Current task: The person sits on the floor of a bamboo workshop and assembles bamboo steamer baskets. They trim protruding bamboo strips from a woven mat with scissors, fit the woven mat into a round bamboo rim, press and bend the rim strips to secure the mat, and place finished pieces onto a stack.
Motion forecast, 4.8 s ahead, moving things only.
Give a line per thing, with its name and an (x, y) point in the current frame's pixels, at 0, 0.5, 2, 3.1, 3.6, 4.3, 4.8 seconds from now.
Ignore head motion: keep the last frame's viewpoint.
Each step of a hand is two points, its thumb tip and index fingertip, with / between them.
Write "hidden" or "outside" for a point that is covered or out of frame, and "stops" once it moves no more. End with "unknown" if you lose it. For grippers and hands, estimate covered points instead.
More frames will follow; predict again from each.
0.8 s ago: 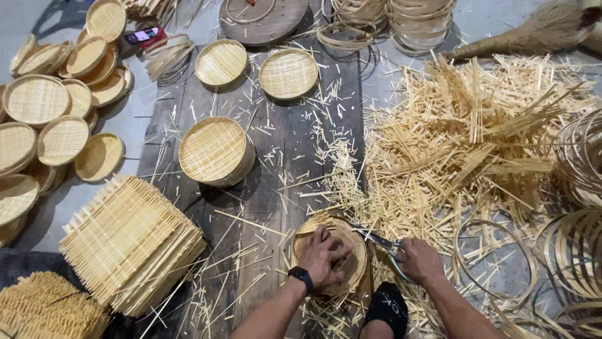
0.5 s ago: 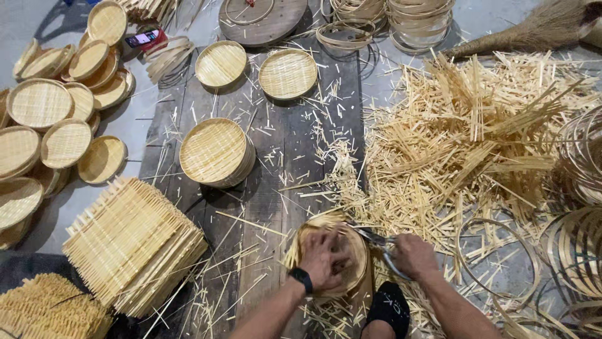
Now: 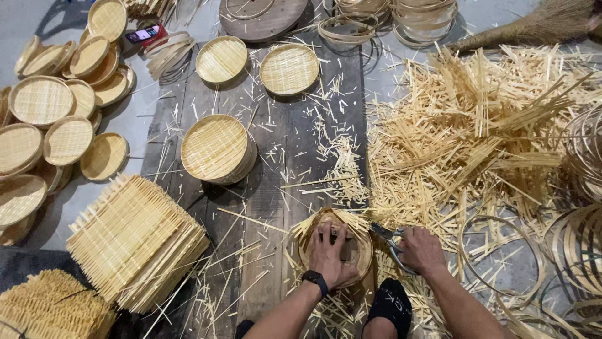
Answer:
large metal scissors: (391, 241) (381, 238) (384, 233) (386, 234) (384, 236) (416, 233) (420, 232)
round wooden mold with block handle: (335, 249) (338, 254) (331, 247) (333, 250) (330, 251) (334, 255) (344, 266)
round woven bamboo tray: (335, 250) (338, 255) (331, 248) (333, 251) (330, 252) (334, 256) (344, 266)
left hand: (354, 267)/(345, 223) (341, 279)/(358, 238) (348, 268)/(330, 219) (341, 271)/(341, 226) (348, 266)/(339, 230) (327, 217)/(321, 213) (346, 221)/(342, 221)
right hand: (395, 244)/(404, 234) (400, 249)/(405, 239) (393, 244)/(401, 234) (392, 244)/(402, 234) (387, 245)/(402, 231) (395, 253)/(415, 242) (370, 244)/(375, 247)

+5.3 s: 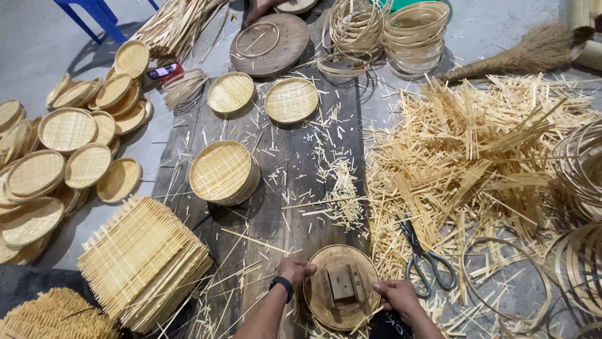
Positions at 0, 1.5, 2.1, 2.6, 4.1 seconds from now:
round wooden mold with block handle: (342, 286) (349, 261) (388, 295) (400, 296) (341, 247)
round woven bamboo tray: (342, 287) (340, 250) (310, 251) (226, 162) (217, 161)
square woven bamboo mat: (135, 256) (135, 256) (135, 256) (135, 256) (132, 230)
left hand: (314, 268)/(310, 268) (320, 247)/(324, 242) (346, 267)/(337, 250) (238, 205)/(244, 194) (132, 244)/(133, 241)
right hand: (375, 284)/(375, 290) (357, 273)/(365, 261) (408, 300)/(393, 282) (418, 302)/(404, 284) (449, 244)/(451, 253)

